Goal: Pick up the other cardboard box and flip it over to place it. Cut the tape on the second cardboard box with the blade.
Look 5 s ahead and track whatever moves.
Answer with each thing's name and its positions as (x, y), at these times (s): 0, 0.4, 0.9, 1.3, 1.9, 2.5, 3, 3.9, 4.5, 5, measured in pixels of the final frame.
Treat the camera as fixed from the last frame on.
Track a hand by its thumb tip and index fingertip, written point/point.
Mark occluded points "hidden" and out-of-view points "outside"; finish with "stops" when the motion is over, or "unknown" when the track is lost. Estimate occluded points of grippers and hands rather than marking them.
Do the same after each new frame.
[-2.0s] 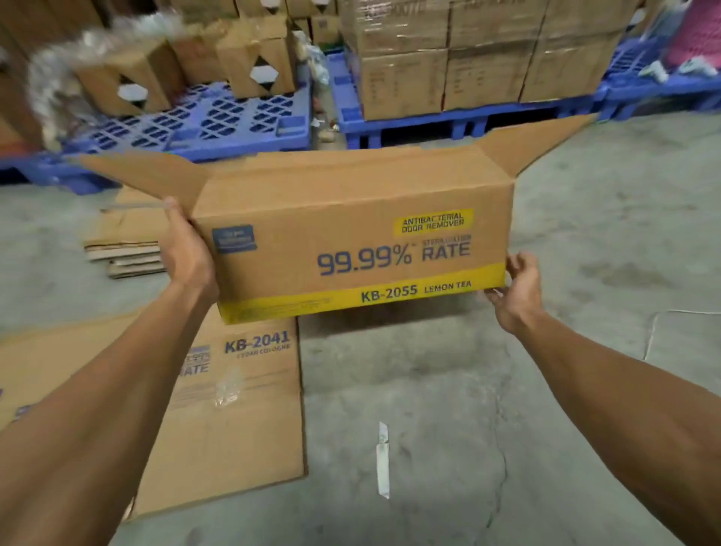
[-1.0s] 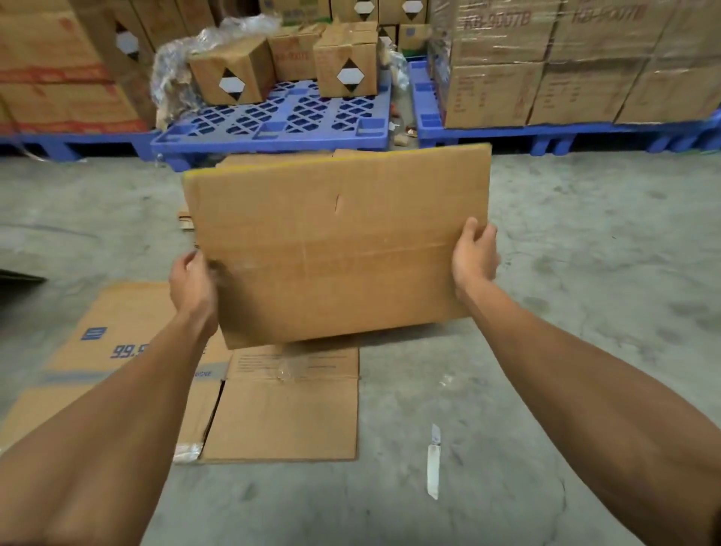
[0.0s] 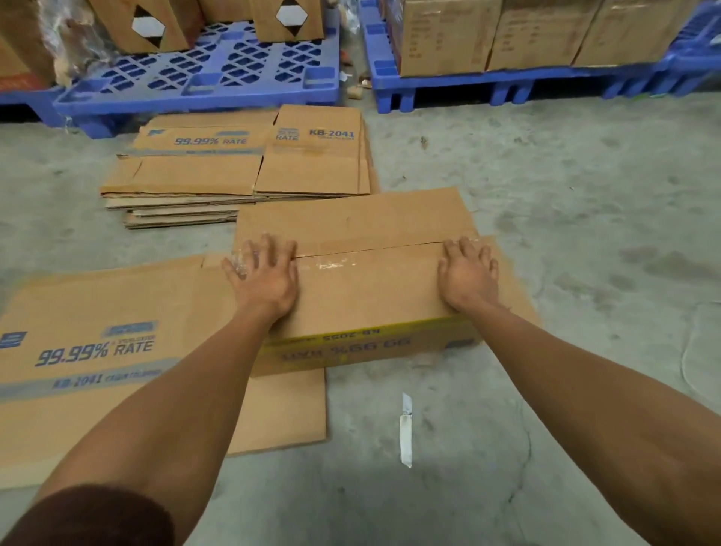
cardboard box with yellow stripe: (366, 276) (358, 283) (352, 288) (352, 288) (352, 288) (383, 283) stops
blade with white handle: (407, 431) (407, 431) (402, 420) (379, 322) (303, 262) (275, 280) (269, 284) (289, 282) (278, 281) (273, 283)
left hand: (293, 259)/(287, 238) (359, 267)/(349, 243) (355, 272)/(350, 248) (267, 264)/(227, 257) (273, 281)/(261, 292) (275, 298)/(285, 293) (271, 295)/(276, 287) (276, 296)/(281, 291) (273, 297)/(281, 288) (270, 297)/(277, 287)
right hand: (444, 258)/(450, 242) (424, 311)/(424, 311) (406, 436)/(415, 426) (372, 338)/(369, 328) (311, 263)/(300, 261) (276, 274)/(259, 271) (272, 274)/(254, 274) (291, 275)/(271, 274) (275, 273)/(262, 272) (274, 277)/(257, 276)

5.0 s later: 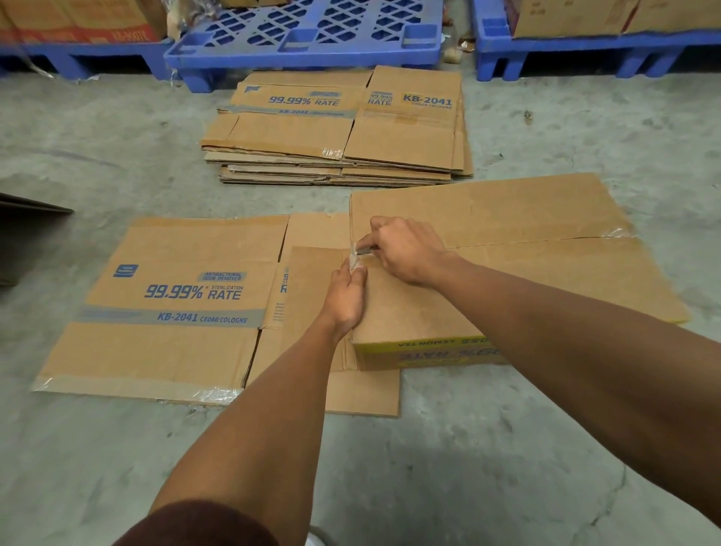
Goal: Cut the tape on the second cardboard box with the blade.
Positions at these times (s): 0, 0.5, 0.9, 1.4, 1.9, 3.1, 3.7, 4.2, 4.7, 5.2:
cardboard box with yellow stripe: (496, 270) (489, 268) (507, 274) (527, 281) (521, 299) (492, 299) (494, 298) (482, 298) (494, 297) (488, 291)
blade with white handle: (365, 251) (385, 252) hidden hidden hidden hidden hidden hidden (581, 258) (557, 257)
left hand: (360, 265)/(362, 256) (364, 263)/(367, 257) (369, 259)/(368, 254) (350, 252)/(340, 233) (404, 265)/(391, 235) (492, 306)/(486, 296) (496, 299)/(487, 291) (482, 297)/(482, 289) (518, 294)/(491, 275) (524, 297)/(493, 267)
right hand: (370, 245)/(352, 242) (396, 241)/(380, 250) (473, 235)/(456, 241) (489, 242)/(465, 247) (520, 260)/(498, 264) (530, 261)/(506, 256) (536, 261)/(516, 260) (574, 259)/(551, 262) (577, 257)/(578, 257) (559, 257)/(557, 257)

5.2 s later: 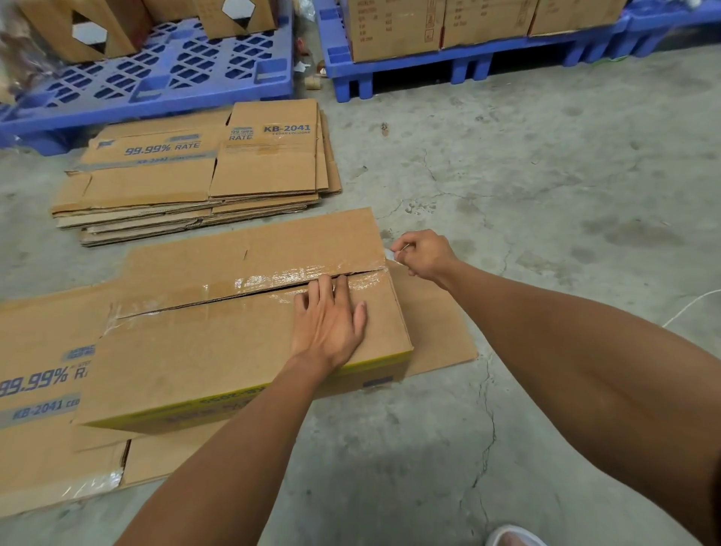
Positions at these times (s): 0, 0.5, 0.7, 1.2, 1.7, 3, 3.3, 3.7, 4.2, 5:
cardboard box with yellow stripe: (250, 317) (251, 321) (253, 321) (251, 318) (246, 320) (230, 320) (253, 315) (276, 317) (221, 317) (185, 350)
blade with white handle: (391, 254) (394, 266) (396, 251) (390, 261) (393, 271) (374, 290) (402, 212) (348, 210) (306, 240) (321, 262)
left hand: (360, 300)/(338, 277) (357, 300)/(333, 277) (359, 298)/(334, 276) (365, 294)/(343, 271) (369, 310)/(343, 286) (329, 309)/(310, 290) (323, 218)/(302, 219) (91, 146)/(118, 154) (121, 297)/(116, 307) (272, 297)/(272, 279)
right hand: (394, 254)/(390, 255) (399, 266)/(392, 267) (398, 253)/(391, 255) (400, 255)/(394, 257) (399, 271)/(394, 270) (373, 287)/(378, 298) (404, 211)/(391, 218) (351, 201)/(348, 210) (315, 231)/(312, 231) (333, 267)/(322, 265)

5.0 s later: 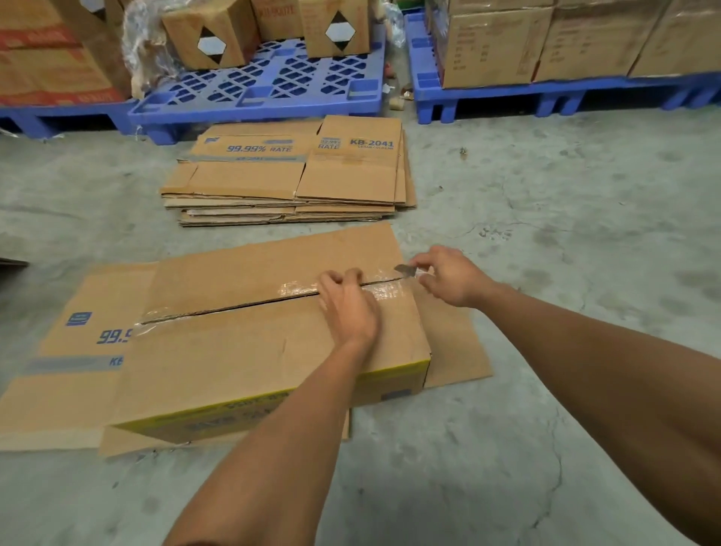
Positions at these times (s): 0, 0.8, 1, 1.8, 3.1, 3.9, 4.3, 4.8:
blade with white handle: (409, 269) (415, 273) (450, 277) (409, 274) (429, 306) (432, 288) (472, 434) (469, 449)
left hand: (359, 295)/(360, 277) (357, 278)/(348, 283) (355, 278)/(347, 284) (345, 276)/(343, 276) (397, 277)/(373, 263) (370, 405)/(339, 374) (356, 368)/(339, 349) (361, 390)/(343, 363)
right hand: (420, 275)/(409, 272) (422, 273)/(415, 274) (453, 280)/(446, 277) (423, 276)/(410, 275) (431, 299)/(421, 298) (433, 288)/(423, 281) (473, 418)/(468, 413) (406, 282)/(407, 273)

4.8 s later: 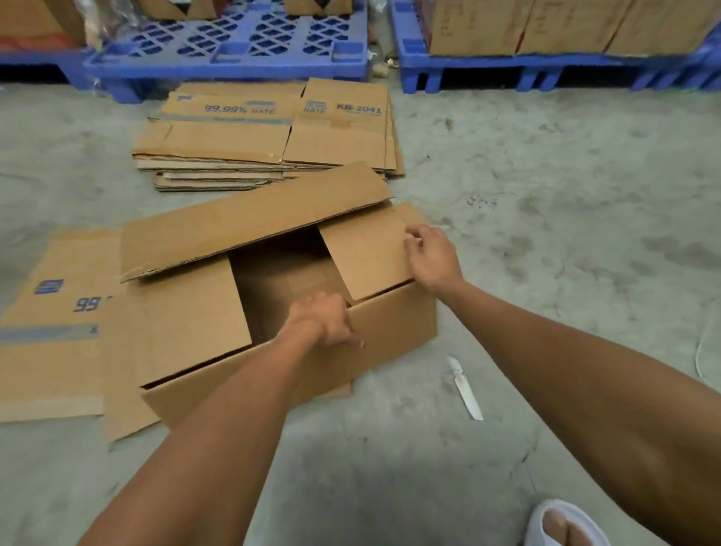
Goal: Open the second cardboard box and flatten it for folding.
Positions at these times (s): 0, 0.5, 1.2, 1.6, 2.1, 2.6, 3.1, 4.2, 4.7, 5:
cardboard box with yellow stripe: (282, 287) (284, 288) (302, 274) (302, 294) (295, 284) (275, 280) (302, 305) (283, 285) (289, 239) (313, 179)
left hand: (365, 342)/(345, 320) (358, 335)/(328, 317) (368, 331)/(337, 314) (331, 283)/(335, 286) (243, 303)/(221, 259) (78, 248)/(93, 220) (143, 333)/(113, 309) (152, 241)/(132, 216) (73, 187)/(72, 171) (17, 148)/(17, 132)
right hand: (408, 238)/(407, 231) (338, 273)/(343, 228) (424, 193)/(427, 171) (423, 238)/(417, 226) (281, 344)/(282, 322) (273, 365)/(262, 353) (253, 293)/(259, 276) (351, 201)/(360, 168) (405, 121)/(413, 116) (433, 81)/(438, 78)

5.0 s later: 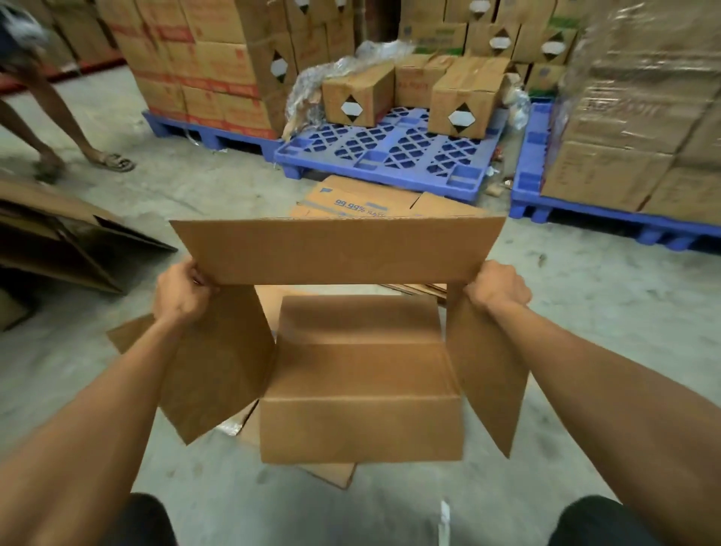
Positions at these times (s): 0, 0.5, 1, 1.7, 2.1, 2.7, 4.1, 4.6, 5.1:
cardboard box with yellow stripe: (355, 338) (336, 357) (313, 357) (295, 397) (310, 400) (313, 389) hidden (243, 350) (242, 310)
flattened cardboard box with gray stripe: (254, 422) (254, 422) (254, 422) (254, 422) (254, 422) (254, 422) hidden (186, 405) (199, 333)
left hand: (208, 286)/(211, 280) (203, 338)/(222, 323) (236, 329)/(223, 305) (212, 388)/(195, 373) (260, 425)/(252, 398) (245, 470)/(231, 510) unknown
right hand: (474, 285)/(482, 279) (449, 351)/(448, 332) (417, 342)/(419, 324) (322, 392)/(335, 368) (337, 421)/(338, 395) (393, 443)/(410, 469) unknown

